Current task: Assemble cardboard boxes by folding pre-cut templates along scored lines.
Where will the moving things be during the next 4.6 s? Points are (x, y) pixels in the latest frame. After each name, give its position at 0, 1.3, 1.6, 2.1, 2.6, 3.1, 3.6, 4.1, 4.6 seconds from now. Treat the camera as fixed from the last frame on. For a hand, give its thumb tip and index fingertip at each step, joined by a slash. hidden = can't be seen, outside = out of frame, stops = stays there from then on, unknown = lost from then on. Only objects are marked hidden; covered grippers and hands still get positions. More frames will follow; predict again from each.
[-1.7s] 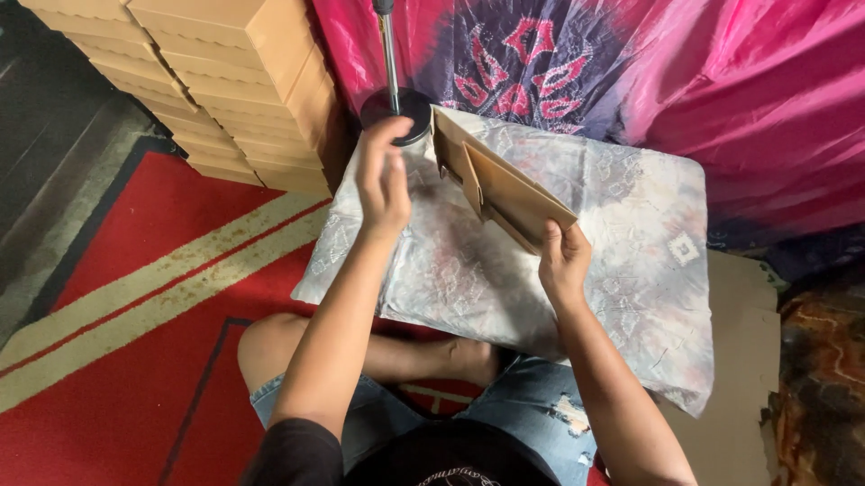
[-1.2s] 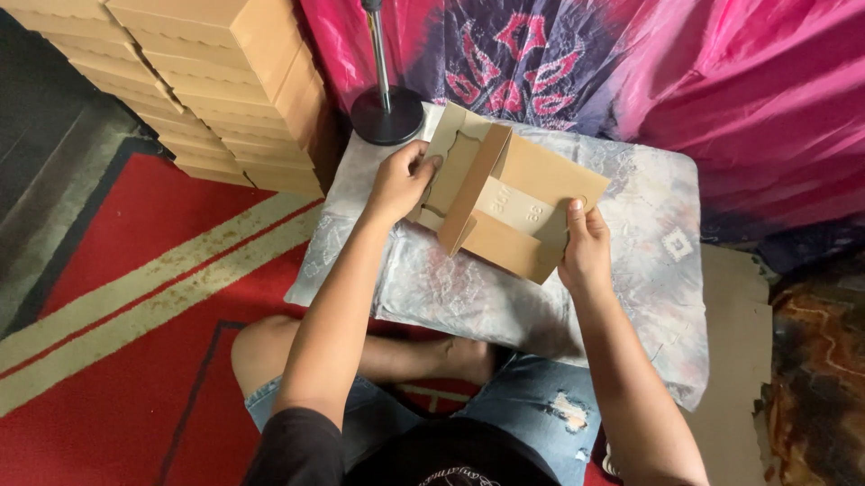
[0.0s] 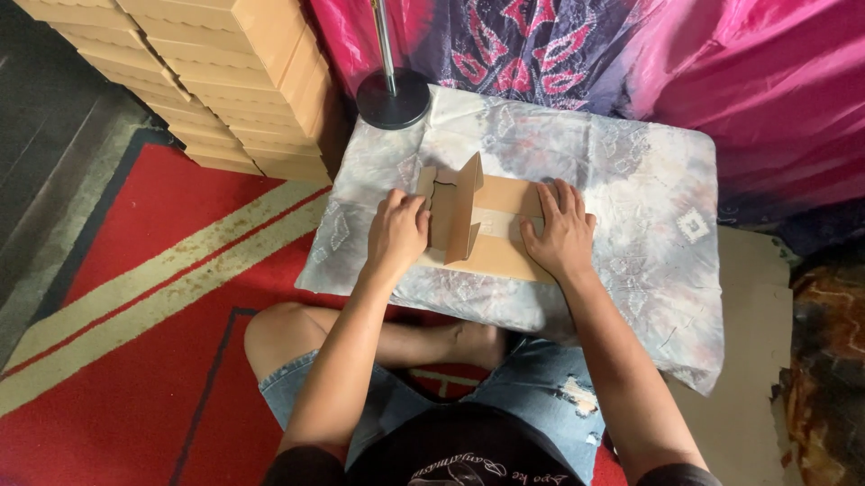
brown cardboard box template: (489, 227) (486, 219) (496, 215) (500, 214) (490, 203) (488, 204) (483, 195) (496, 213) (492, 219)
left hand: (428, 214)/(423, 204) (423, 246)/(421, 226) (410, 252)/(414, 235) (422, 240)/(432, 223) (458, 232)/(396, 184) (416, 233)/(405, 187) (396, 221)/(385, 189) (414, 212)/(420, 170) (449, 226)/(445, 224)
right hand: (524, 224)/(540, 185) (557, 182)/(556, 183) (582, 185)/(575, 190) (599, 233)/(586, 241) (565, 246)/(557, 245) (577, 234)/(565, 231) (577, 213)/(567, 191) (563, 199)/(561, 204) (532, 225)/(528, 228)

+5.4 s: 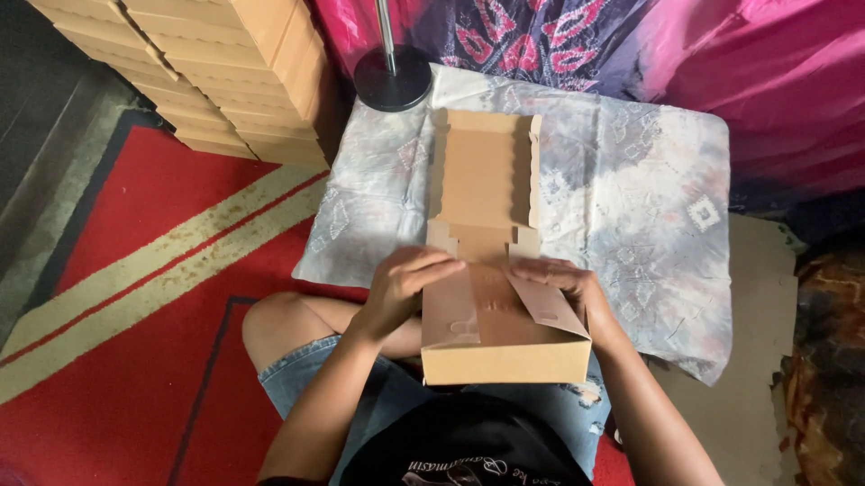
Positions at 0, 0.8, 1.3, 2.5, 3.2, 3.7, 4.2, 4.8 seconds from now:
brown cardboard box template: (493, 270) (504, 218) (508, 190) (511, 161) (500, 160) (503, 165) (498, 168) (502, 200)
left hand: (450, 288)/(457, 268) (445, 245)/(463, 220) (462, 201)/(468, 192) (436, 127)/(452, 147) (466, 144)/(421, 89) (474, 152)/(472, 113) (460, 149)/(441, 106) (456, 177)/(452, 131)
right hand: (511, 310)/(507, 267) (540, 274)/(533, 225) (563, 201)/(558, 192) (594, 146)/(579, 149) (538, 154)/(570, 102) (527, 164)/(550, 119) (535, 164)/(559, 128) (573, 130)/(568, 108)

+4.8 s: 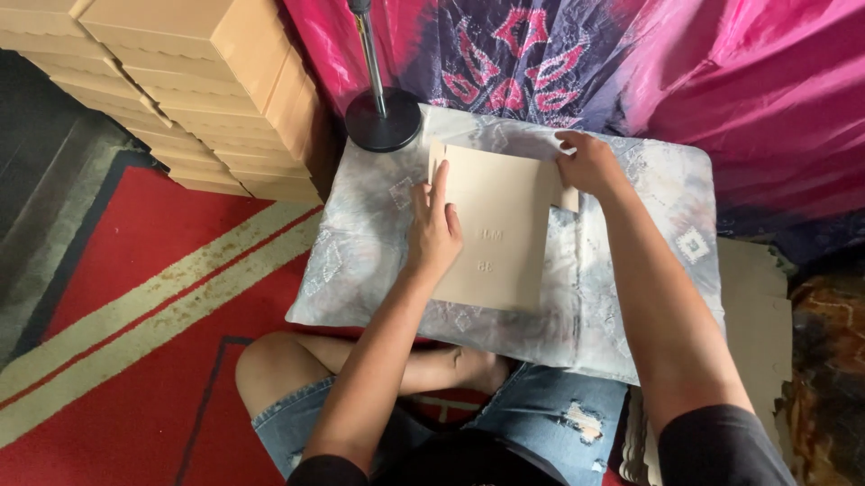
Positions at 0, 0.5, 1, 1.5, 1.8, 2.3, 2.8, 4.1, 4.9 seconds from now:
left hand: (450, 206)/(444, 163) (450, 210)/(457, 177) (441, 207)/(431, 157) (455, 213)/(462, 183) (470, 189)/(492, 146) (476, 186)/(487, 154) (478, 180)/(477, 159) (480, 172)/(479, 165) (482, 188)/(485, 169)
right hand: (561, 156)/(555, 134) (547, 169)/(543, 168) (556, 195)/(549, 186) (550, 183)/(546, 183) (557, 197)/(551, 181) (562, 195)/(558, 183) (556, 197)/(558, 186) (557, 193)/(558, 190) (534, 202)/(533, 177)

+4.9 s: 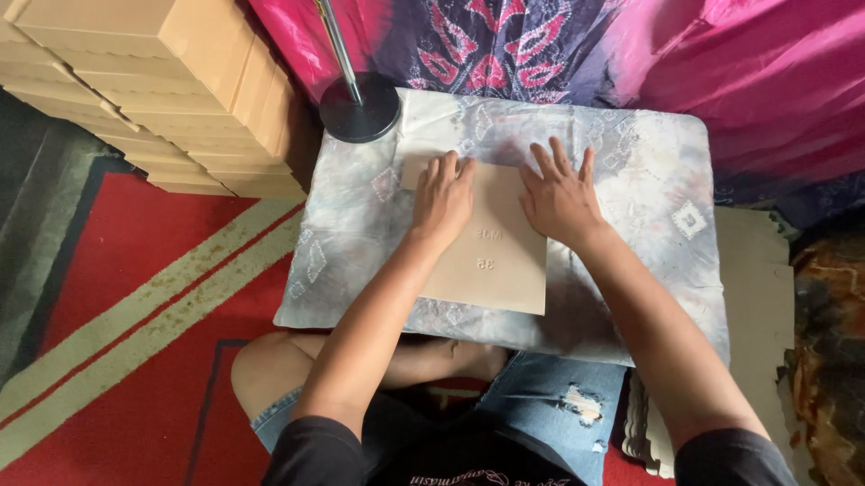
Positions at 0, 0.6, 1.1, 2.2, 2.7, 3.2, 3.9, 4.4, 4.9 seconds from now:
brown cardboard box template: (489, 229) (485, 231) (480, 231) (481, 228) (471, 183) (473, 189) (475, 191) (485, 203) (479, 196)
left hand: (468, 185)/(470, 165) (475, 235)/(471, 196) (467, 241)/(461, 205) (452, 232)/(434, 187) (441, 210)/(440, 171) (465, 199)/(464, 163) (462, 193)/(454, 156) (440, 188)/(434, 152) (488, 217)/(496, 182)
right hand: (524, 196)/(523, 169) (479, 240)/(497, 197) (480, 221)/(489, 181) (493, 230)/(501, 195) (478, 186)/(478, 151) (475, 225)/(484, 186) (533, 235)/(535, 217) (507, 277)/(528, 296) (516, 235)/(531, 264)

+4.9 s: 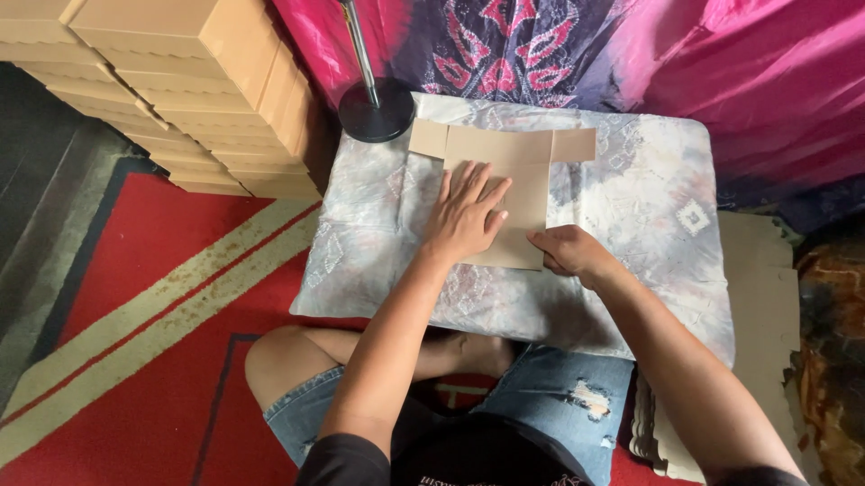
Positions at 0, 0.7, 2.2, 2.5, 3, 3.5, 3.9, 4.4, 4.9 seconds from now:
left hand: (504, 213)/(511, 180) (513, 226)/(525, 187) (486, 215)/(481, 177) (486, 217)/(481, 178) (480, 208)/(473, 168) (431, 197)/(421, 163) (434, 195)/(432, 170) (432, 193)/(428, 186) (434, 193)/(426, 184)
right hand: (529, 232)/(545, 260) (532, 212)/(538, 231) (527, 207)/(527, 174) (507, 218)/(505, 182) (545, 225)/(548, 200) (525, 275)/(522, 243) (525, 291)/(539, 295) (510, 281)/(509, 250) (506, 259)/(524, 238)

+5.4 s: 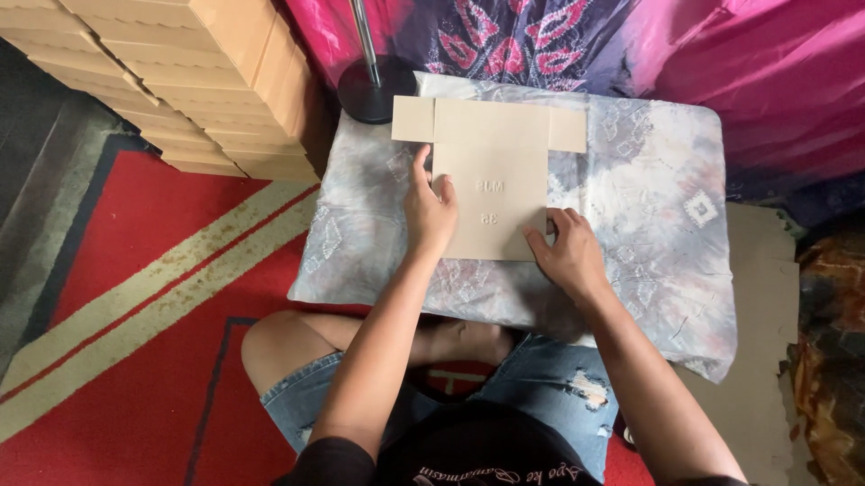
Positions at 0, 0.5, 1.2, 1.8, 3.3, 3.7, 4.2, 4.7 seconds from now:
brown cardboard box template: (491, 175) (491, 186) (494, 191) (487, 192) (487, 196) (491, 198) (490, 199) (484, 185)
left hand: (444, 180)/(424, 147) (468, 198)/(464, 167) (471, 173)/(471, 137) (487, 143)/(488, 125) (492, 202)/(486, 166) (491, 205)/(490, 169) (489, 205)/(487, 169) (490, 209)/(496, 174)
right hand: (527, 230)/(546, 228) (532, 218)/(545, 176) (511, 208)/(519, 169) (526, 205)/(529, 166) (506, 215)/(519, 175) (500, 232)/(506, 188) (498, 249)/(502, 208) (512, 193)/(514, 154)

